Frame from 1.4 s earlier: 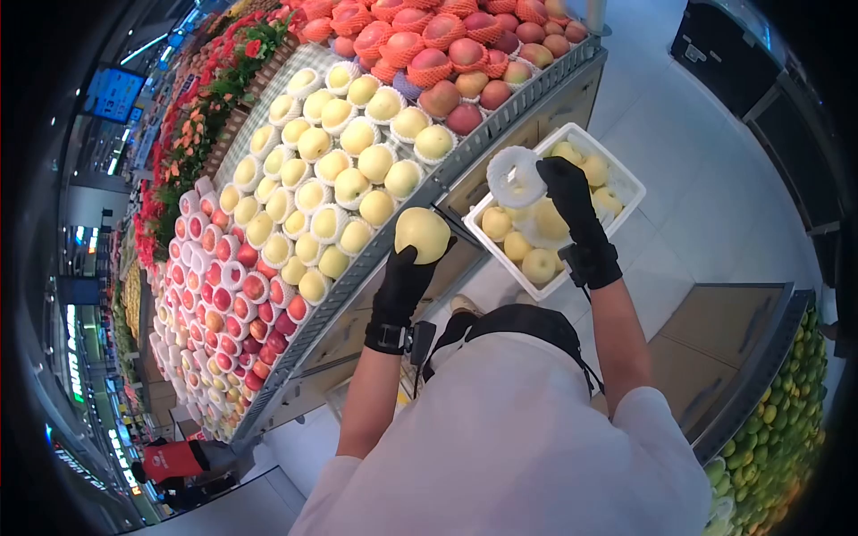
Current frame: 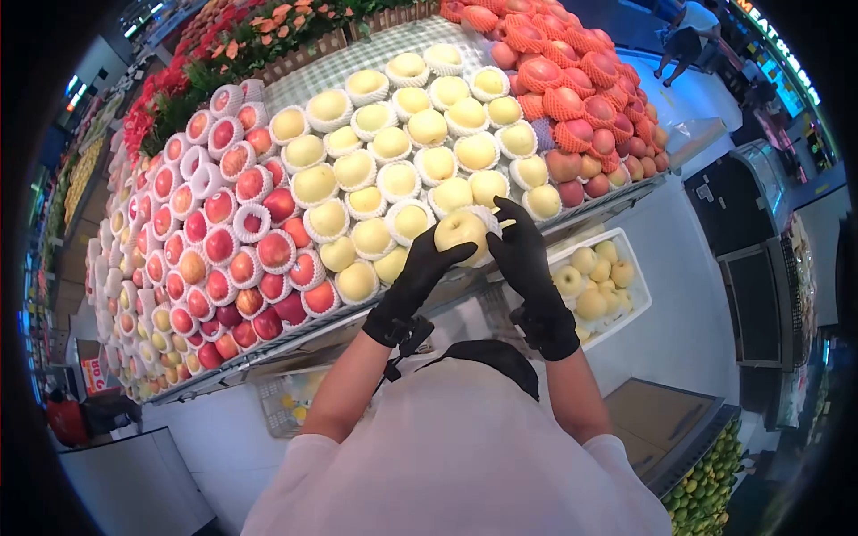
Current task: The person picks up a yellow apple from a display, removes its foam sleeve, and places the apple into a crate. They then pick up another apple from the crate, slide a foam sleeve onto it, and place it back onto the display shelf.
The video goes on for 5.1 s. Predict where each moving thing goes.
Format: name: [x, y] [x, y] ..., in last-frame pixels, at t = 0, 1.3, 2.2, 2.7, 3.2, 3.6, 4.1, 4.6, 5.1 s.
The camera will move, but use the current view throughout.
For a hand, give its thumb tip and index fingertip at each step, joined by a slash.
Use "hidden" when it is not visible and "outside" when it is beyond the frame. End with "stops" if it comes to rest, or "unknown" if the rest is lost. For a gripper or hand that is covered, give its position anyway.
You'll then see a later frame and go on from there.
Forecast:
yellow apple: [461, 236] [408, 212] [407, 228] [399, 218] [384, 217] [391, 220] [380, 223] stops
white foam net sleeve: [483, 230] [398, 205] [404, 217] [396, 212] [382, 209] [388, 214] [379, 217] stops
left hand: [471, 245]/[471, 228] [383, 217]/[379, 197] [377, 215]/[371, 199] [377, 227]/[377, 197] [376, 234]/[374, 198] [382, 238]/[377, 198] [382, 235]/[375, 199] [375, 238]/[358, 196] [372, 232]/[365, 194]
right hand: [489, 234]/[498, 203] [411, 216]/[425, 179] [398, 231]/[431, 189] [404, 219]/[419, 182] [388, 225]/[408, 186] [423, 205]/[420, 205] [413, 204]/[410, 197] [410, 211]/[411, 200] [399, 219]/[407, 195]

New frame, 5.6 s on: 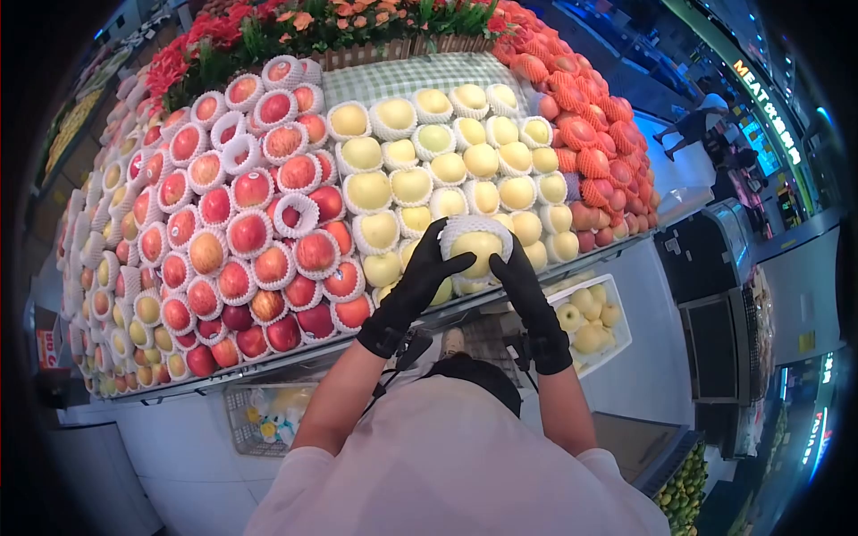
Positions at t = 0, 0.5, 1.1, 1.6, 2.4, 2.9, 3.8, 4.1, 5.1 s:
yellow apple: [476, 251] [486, 250] [487, 251] [498, 250] [510, 251] [513, 253] [512, 254] [512, 253] [506, 259]
white foam net sleeve: [476, 241] [486, 243] [488, 246] [499, 245] [512, 240] [514, 248] [513, 248] [514, 248] [507, 257]
left hand: [471, 257]/[461, 222] [462, 238]/[463, 231] [460, 243]/[458, 228] [471, 249]/[469, 229] [496, 276]/[495, 229] [498, 281]/[495, 229] [484, 243]/[480, 222] [485, 241]/[481, 226] [477, 236]/[476, 229]
right hand: [489, 255]/[491, 230] [489, 256]/[495, 230] [493, 258]/[495, 233] [506, 252]/[508, 228] [525, 250]/[526, 230] [536, 248]/[522, 232] [511, 268]/[519, 229] [513, 260]/[519, 232] [509, 268]/[518, 231]

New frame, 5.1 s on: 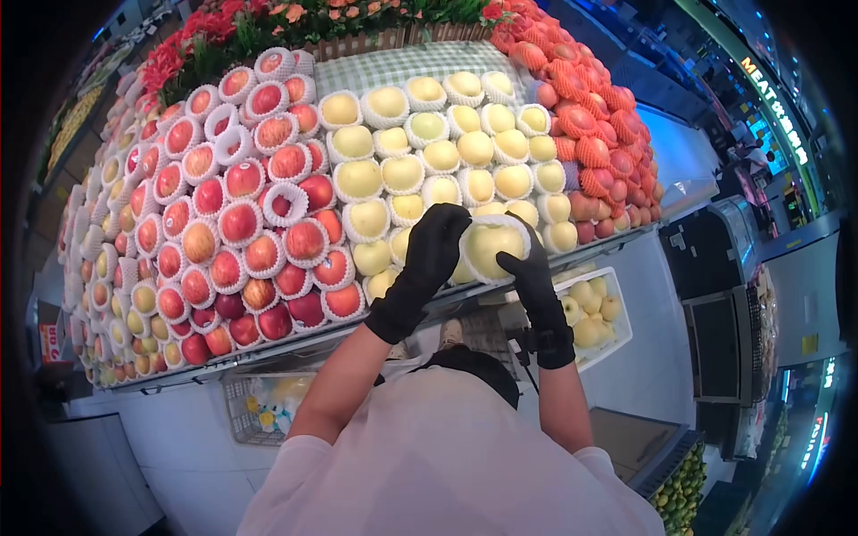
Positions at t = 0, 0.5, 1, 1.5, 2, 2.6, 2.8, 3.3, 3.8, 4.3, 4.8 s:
yellow apple: [495, 248] [493, 247] [500, 224] [500, 227] [508, 227] [483, 224] [477, 226] [479, 227] [489, 222] [509, 211] [525, 187]
white foam net sleeve: [495, 245] [494, 243] [502, 220] [504, 220] [512, 223] [476, 225] [473, 228] [475, 230] [497, 222] [509, 213] [521, 184]
left hand: [464, 223]/[462, 216] [464, 230]/[459, 217] [491, 254]/[467, 201] [498, 258]/[473, 208] [492, 257]/[472, 206] [468, 238]/[475, 213] [455, 233]/[470, 218] [453, 228]/[476, 217] [465, 226]/[472, 206] [494, 219]/[497, 204] [525, 186]/[515, 172]
right hand: [497, 257]/[508, 219] [495, 253]/[505, 221] [498, 228]/[514, 202] [498, 235]/[515, 204] [506, 234]/[527, 206] [510, 237]/[519, 214] [499, 240]/[504, 218] [504, 239]/[504, 225] [502, 235]/[510, 208] [499, 245]/[513, 215] [523, 210]/[541, 172]

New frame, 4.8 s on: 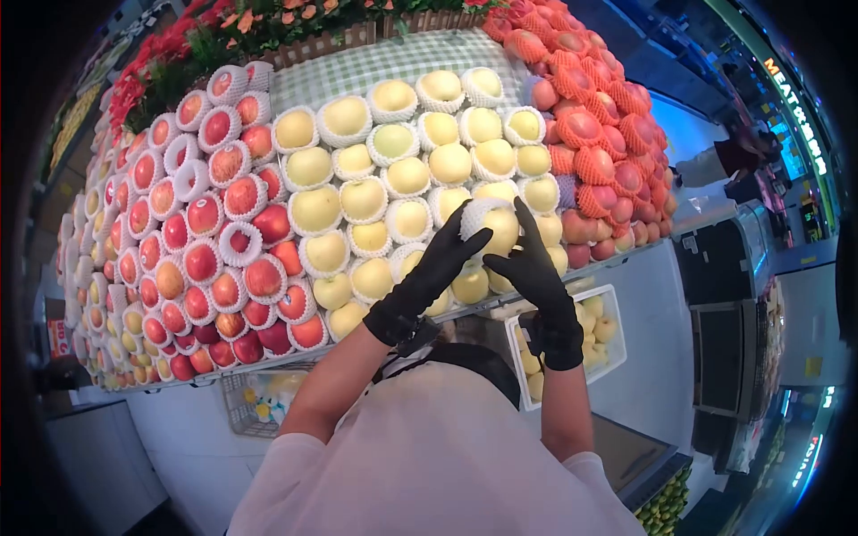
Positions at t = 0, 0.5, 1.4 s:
yellow apple: [492, 228] [548, 201] [565, 196]
white foam net sleeve: [487, 224] [551, 201] [562, 195]
left hand: [488, 231]/[483, 205] [499, 174]/[493, 151] [457, 110]/[453, 79]
right hand: [486, 258]/[517, 205] [537, 219]/[555, 181] [552, 209]/[568, 180]

